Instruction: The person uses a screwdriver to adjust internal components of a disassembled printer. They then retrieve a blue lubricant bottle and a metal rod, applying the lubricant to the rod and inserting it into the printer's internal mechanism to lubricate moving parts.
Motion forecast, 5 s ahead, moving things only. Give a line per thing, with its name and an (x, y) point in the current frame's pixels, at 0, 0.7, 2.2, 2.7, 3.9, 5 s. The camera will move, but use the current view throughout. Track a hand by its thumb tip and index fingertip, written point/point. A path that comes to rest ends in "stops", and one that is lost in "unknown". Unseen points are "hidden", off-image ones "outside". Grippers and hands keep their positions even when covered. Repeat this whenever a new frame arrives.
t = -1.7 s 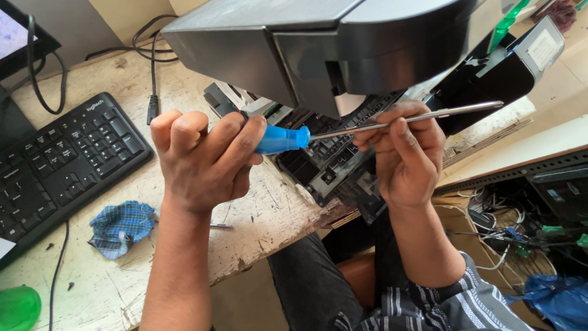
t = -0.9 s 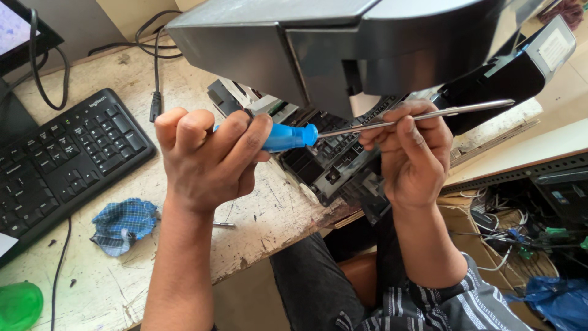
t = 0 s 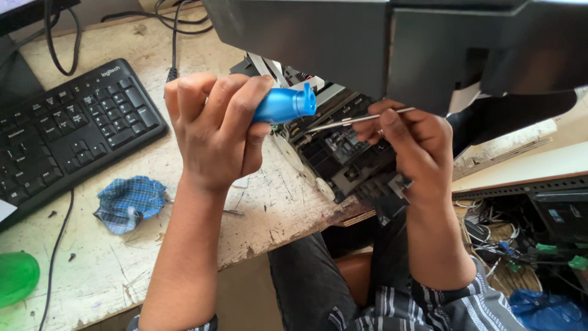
blue lubricant bottle: (269, 105) (265, 103) (255, 106) (253, 111) (279, 114) (303, 139)
thin metal rod: (400, 111) (407, 107) (391, 120) (396, 112) (378, 118) (408, 92)
left hand: (268, 118)/(267, 79) (265, 118)/(263, 82) (259, 123)/(251, 79) (259, 125)/(249, 80) (283, 128)/(270, 90) (304, 139)/(300, 116)
right hand: (390, 115)/(373, 109) (392, 107)/(383, 107) (364, 135)/(360, 116) (366, 132)/(359, 116) (377, 125)/(366, 116) (413, 89)/(410, 81)

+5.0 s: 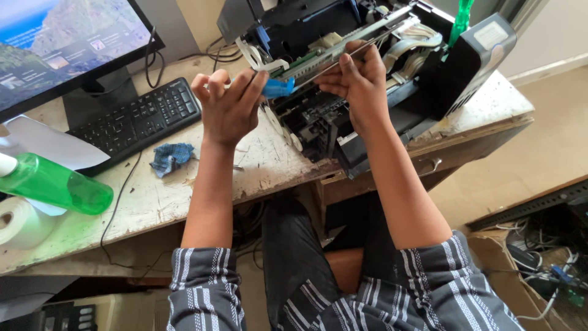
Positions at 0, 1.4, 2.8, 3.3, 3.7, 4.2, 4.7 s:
blue lubricant bottle: (266, 88) (252, 75) (230, 67) (234, 75) (236, 76) (252, 82) (269, 90)
thin metal rod: (345, 59) (343, 68) (321, 85) (318, 90) (315, 90) (322, 84) (335, 68)
left hand: (266, 87)/(263, 72) (242, 77)/(247, 69) (215, 73)/(227, 63) (221, 76)/(229, 65) (223, 78)/(230, 66) (244, 84)/(250, 73) (266, 93)/(266, 76)
right hand: (345, 55)/(346, 52) (340, 66)/(346, 60) (324, 76)/(323, 68) (322, 79)/(316, 66) (320, 81)/(315, 70) (330, 69)/(331, 64) (353, 55)/(342, 58)

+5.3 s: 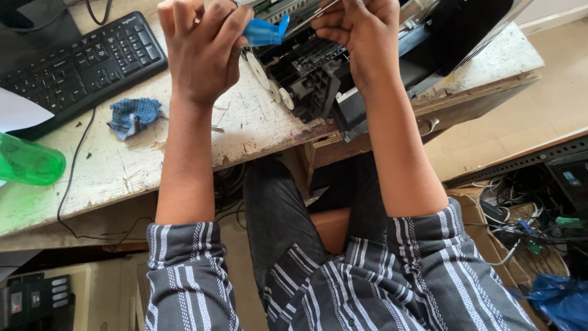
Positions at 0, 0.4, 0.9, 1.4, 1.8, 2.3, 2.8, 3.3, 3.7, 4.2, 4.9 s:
blue lubricant bottle: (253, 32) (252, 33) (250, 33) (244, 26) stops
thin metal rod: (331, 6) (329, 7) (330, 7) (309, 35) (312, 31) (305, 31) (305, 27) (306, 21) stops
left hand: (247, 33)/(245, 12) (242, 34)/(244, 11) (242, 31)/(241, 13) (230, 27)/(238, 6) (229, 26)/(235, 6) (228, 24)/(237, 1) (229, 25)/(235, 4) (232, 25)/(240, 8) stops
right hand: outside/(331, 0) outside/(329, 1) outside/(328, 1) (312, 16)/(306, 4) (318, 11)/(312, 6) (310, 17)/(307, 20) (312, 14)/(305, 20) (316, 13)/(309, 16) (317, 14)/(310, 10) stops

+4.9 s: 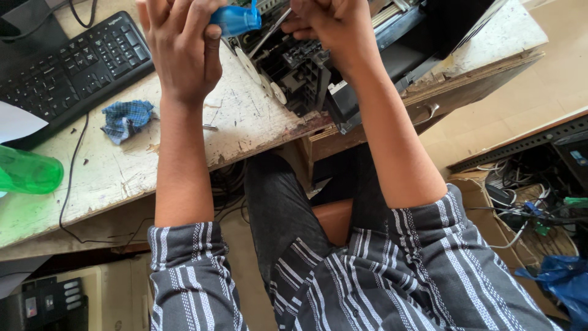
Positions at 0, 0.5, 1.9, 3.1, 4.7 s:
blue lubricant bottle: (227, 20) (223, 21) (225, 21) (222, 20) outside
thin metal rod: (290, 11) (293, 15) (296, 26) (305, 7) hidden
left hand: (213, 23)/(222, 2) (211, 24)/(218, 4) (208, 26)/outside (209, 24)/(217, 3) outside
right hand: (301, 2)/outside outside/(298, 2) (302, 2)/(298, 10) outside outside

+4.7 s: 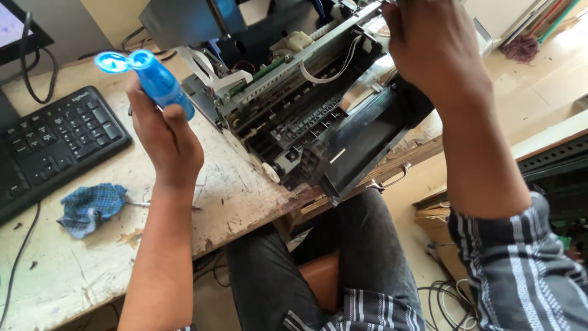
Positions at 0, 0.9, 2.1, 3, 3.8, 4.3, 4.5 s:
blue lubricant bottle: (164, 89) (182, 92) (209, 107) (284, 123) (332, 117) (318, 117) (226, 105)
thin metal rod: hidden hidden (476, 78) (441, 132) (432, 131) (447, 120) (482, 107)
print head carriage with ink tubes: (379, 29) hidden (301, 94) stops
left hand: (173, 109)/(151, 70) (192, 107)/(172, 80) (231, 121)/(195, 89) (295, 137)/(280, 103) (335, 132)/(340, 96) (320, 132)/(313, 98) (232, 128)/(216, 93)

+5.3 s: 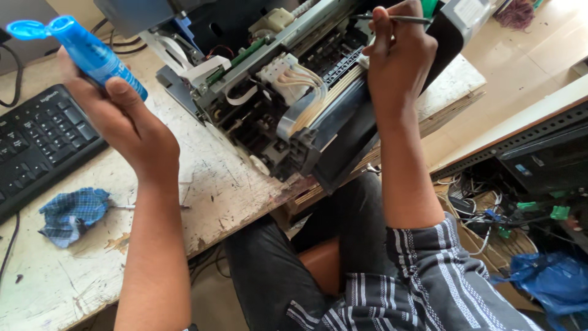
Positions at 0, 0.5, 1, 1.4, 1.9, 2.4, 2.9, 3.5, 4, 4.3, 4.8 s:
blue lubricant bottle: (101, 63) (104, 61) (108, 57) (107, 54) (107, 55) (105, 56) (104, 54) (132, 65) (251, 111) (284, 110) (297, 98)
thin metal rod: (393, 17) (389, 20) (385, 24) (387, 26) (389, 24) (390, 29) (395, 33) (391, 32) (416, 102) (407, 116) (412, 116)
left hand: (113, 91)/(75, 56) (116, 89)/(80, 51) (118, 85)/(84, 46) (117, 87)/(83, 45) (117, 86)/(83, 43) (112, 82)/(81, 43) (114, 83)/(79, 43) (141, 85)/(102, 49) (256, 129)/(237, 93) (290, 125)/(282, 90) (297, 105)/(299, 77)
right hand: (378, 6)/(384, 20) (374, 10)/(378, 20) (372, 14)/(374, 25) (375, 15)/(378, 26) (377, 15)/(379, 25) (379, 17)/(382, 29) (378, 24)/(382, 34) (373, 26)/(381, 30) (447, 98)/(431, 102) (439, 111)/(423, 114) (440, 112)/(424, 114)

